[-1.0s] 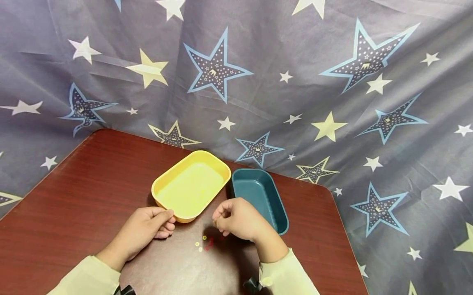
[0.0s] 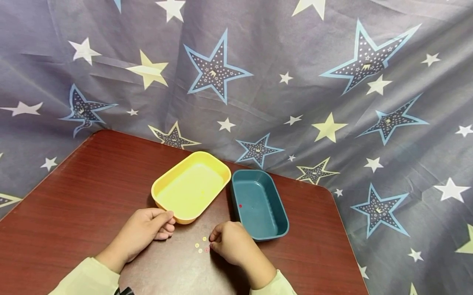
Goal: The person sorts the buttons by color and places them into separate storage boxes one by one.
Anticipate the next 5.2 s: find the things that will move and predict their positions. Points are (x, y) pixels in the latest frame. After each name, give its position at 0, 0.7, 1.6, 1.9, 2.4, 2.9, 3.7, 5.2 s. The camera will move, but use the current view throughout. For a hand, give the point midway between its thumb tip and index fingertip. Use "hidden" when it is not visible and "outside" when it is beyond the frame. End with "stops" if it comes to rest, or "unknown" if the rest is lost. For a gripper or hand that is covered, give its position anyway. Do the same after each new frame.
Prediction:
right hand: (208, 243) (208, 245) (208, 243) (207, 241) (210, 234) (218, 222) (238, 200) (239, 205)

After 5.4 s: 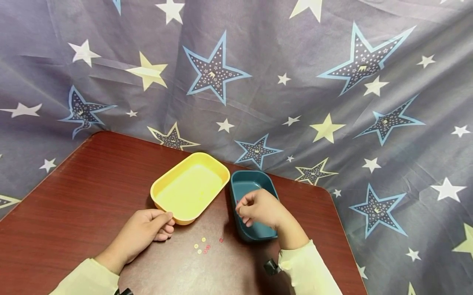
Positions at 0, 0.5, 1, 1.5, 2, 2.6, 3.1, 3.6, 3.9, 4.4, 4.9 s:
right hand: (234, 212) (225, 228) (221, 235) (218, 234) (217, 236) (213, 243) (216, 247) (213, 248) (212, 248) (214, 236) (226, 219)

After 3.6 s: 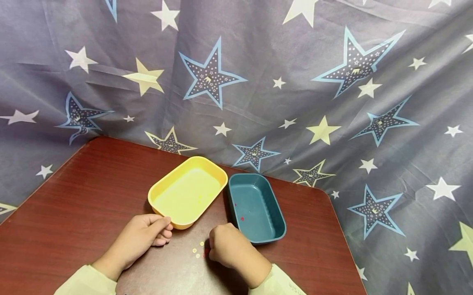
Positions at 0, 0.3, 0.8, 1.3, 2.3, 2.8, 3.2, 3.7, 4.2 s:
right hand: (212, 252) (210, 252) (212, 240) (223, 222) (236, 210) unknown

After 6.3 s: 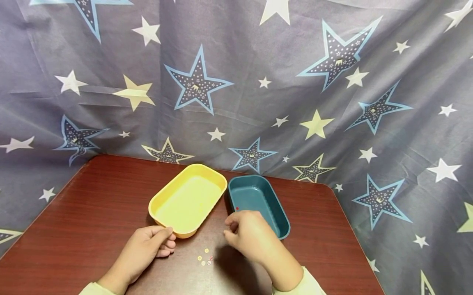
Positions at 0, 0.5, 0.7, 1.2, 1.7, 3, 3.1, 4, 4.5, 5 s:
small red button: (211, 258) hidden hidden hidden hidden hidden hidden (214, 230) (213, 216) (208, 207)
right hand: (221, 229) (208, 248) (208, 247) (207, 251) (208, 255) (207, 251) (208, 248) (210, 228) (207, 212) (204, 204)

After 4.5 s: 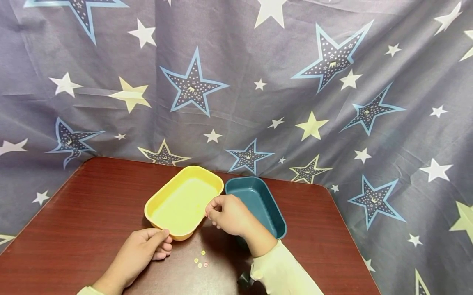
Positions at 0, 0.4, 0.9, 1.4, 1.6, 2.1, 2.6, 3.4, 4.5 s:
small red button: (209, 217) (204, 208) (201, 203) (198, 203) (200, 203) (200, 203) (202, 203) (213, 199) (234, 200)
right hand: (204, 213) (200, 206) (198, 201) (196, 201) (197, 201) (197, 201) (200, 201) (210, 197) (229, 198)

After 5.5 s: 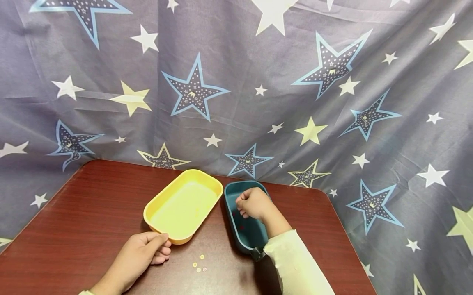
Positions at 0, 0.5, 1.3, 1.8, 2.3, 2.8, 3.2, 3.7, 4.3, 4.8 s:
right hand: (232, 203) (228, 205) (207, 241) (204, 250) (204, 250) (199, 257) (199, 257) (201, 258) (199, 259) (199, 253)

